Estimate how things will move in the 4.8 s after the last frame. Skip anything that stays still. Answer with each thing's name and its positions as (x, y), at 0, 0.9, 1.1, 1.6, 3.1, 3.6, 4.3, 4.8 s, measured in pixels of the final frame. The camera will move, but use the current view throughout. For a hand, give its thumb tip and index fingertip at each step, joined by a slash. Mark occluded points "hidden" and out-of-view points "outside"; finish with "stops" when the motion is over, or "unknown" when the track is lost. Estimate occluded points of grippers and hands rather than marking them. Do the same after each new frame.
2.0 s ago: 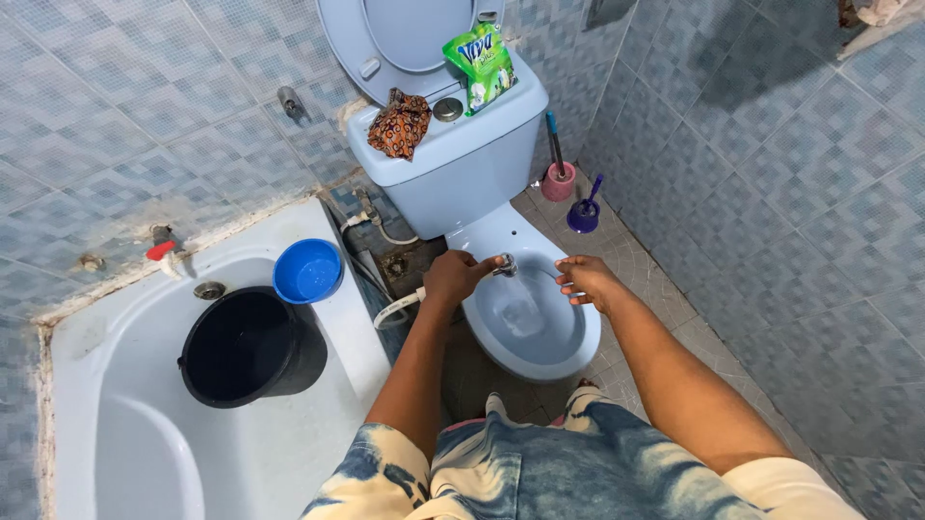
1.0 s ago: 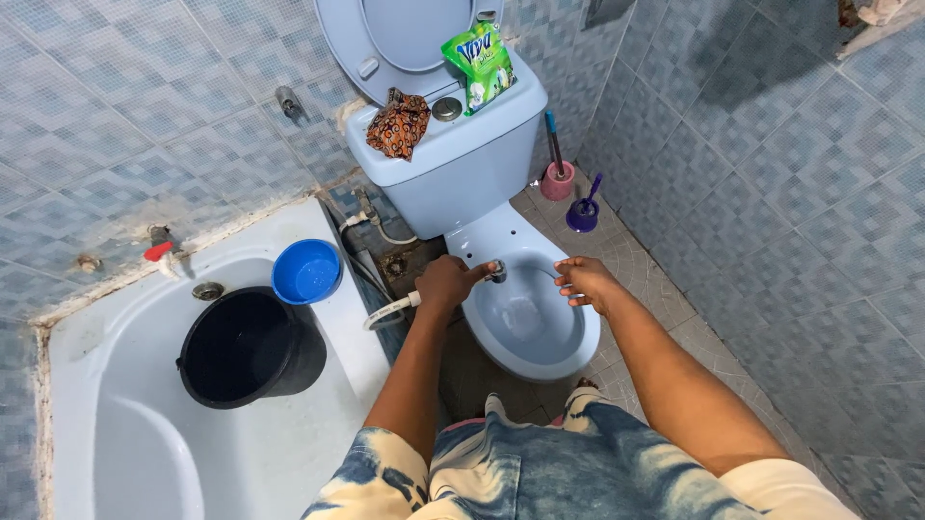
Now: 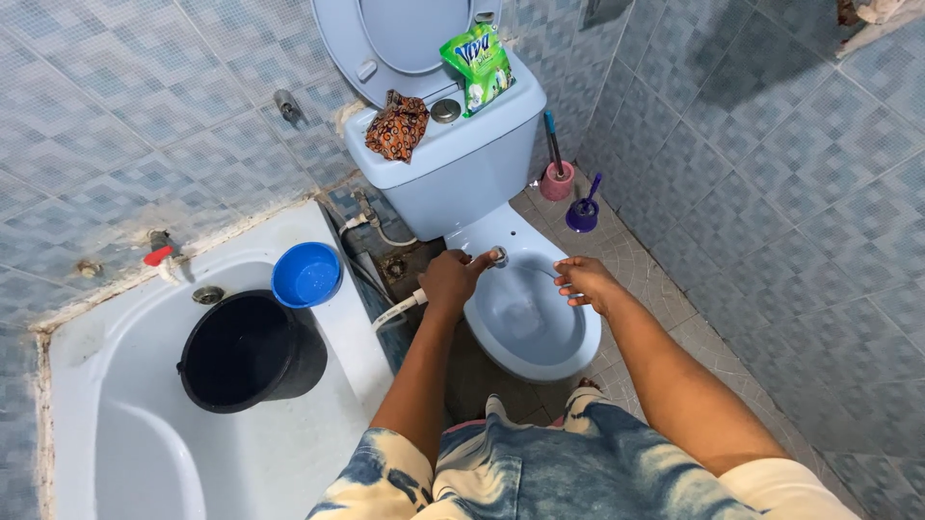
handheld bidet sprayer with white hose: (481, 261) (486, 252) (487, 251) (498, 253) (493, 280) (481, 267) (478, 253) (482, 252)
left hand: (497, 256)/(468, 267) (498, 245)/(472, 260) (497, 245)/(473, 258) (512, 248)/(484, 263) (511, 277)/(473, 294) (496, 262)/(467, 272) (491, 246)/(464, 261) (497, 246)/(470, 264)

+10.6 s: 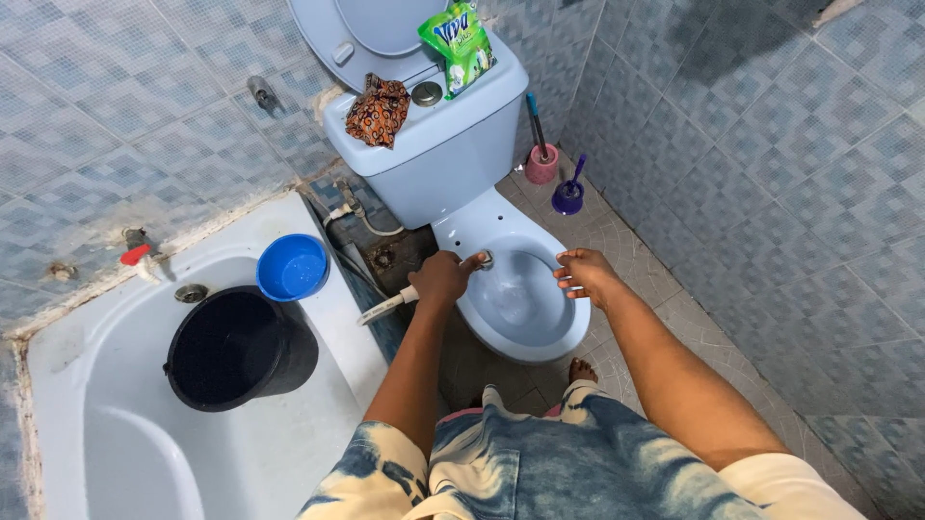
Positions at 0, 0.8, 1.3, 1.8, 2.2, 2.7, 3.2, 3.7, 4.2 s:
handheld bidet sprayer with white hose: (470, 264) (422, 261) (416, 294) (421, 338) (450, 354) (473, 374) (492, 393) (529, 404) (552, 403)
left hand: (484, 256)/(463, 277) (419, 252)/(420, 287) (410, 286)/(419, 313) (417, 332)/(436, 358) (450, 355)/(464, 369) (471, 379)/(480, 382) (492, 399)/(496, 405) (532, 405)/(531, 414) (558, 402)/(547, 408)
right hand: (560, 258)/(558, 261) (537, 253)/(537, 257) (501, 257)/(502, 262) (515, 296)/(513, 299) (506, 311)/(500, 310) (503, 322)/(502, 323) (537, 362)/(533, 361) (557, 393)/(556, 393) (570, 387)/(568, 388)

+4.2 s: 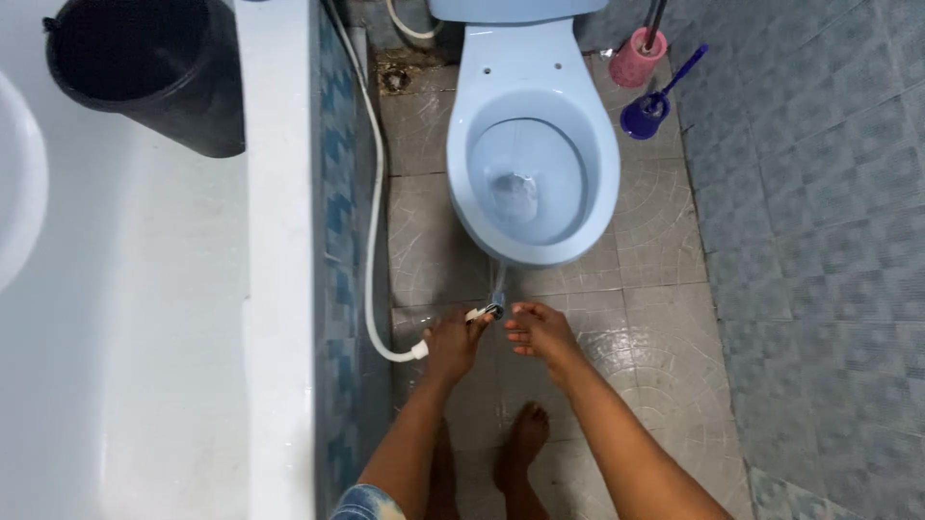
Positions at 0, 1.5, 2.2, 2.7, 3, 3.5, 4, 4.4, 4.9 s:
handheld bidet sprayer with white hose: (480, 315) (561, 320) (633, 294) (648, 236) (655, 194) (657, 136) (648, 91) (631, 68) (595, 50)
left hand: (488, 317)/(471, 319) (580, 327)/(550, 317) (654, 301)/(613, 291) (672, 243)/(636, 237) (674, 199)/(639, 199) (679, 135)/(642, 140) (669, 90)/(633, 100) (656, 62)/(621, 74) (618, 44)/(584, 59)
right hand: (515, 304)/(512, 306) (592, 323)/(587, 320) (658, 294)/(655, 294) (667, 242)/(662, 240) (679, 195)/(674, 197) (675, 137)/(671, 138) (667, 88)/(659, 93) (647, 67)/(642, 70) (616, 49)/(612, 46)

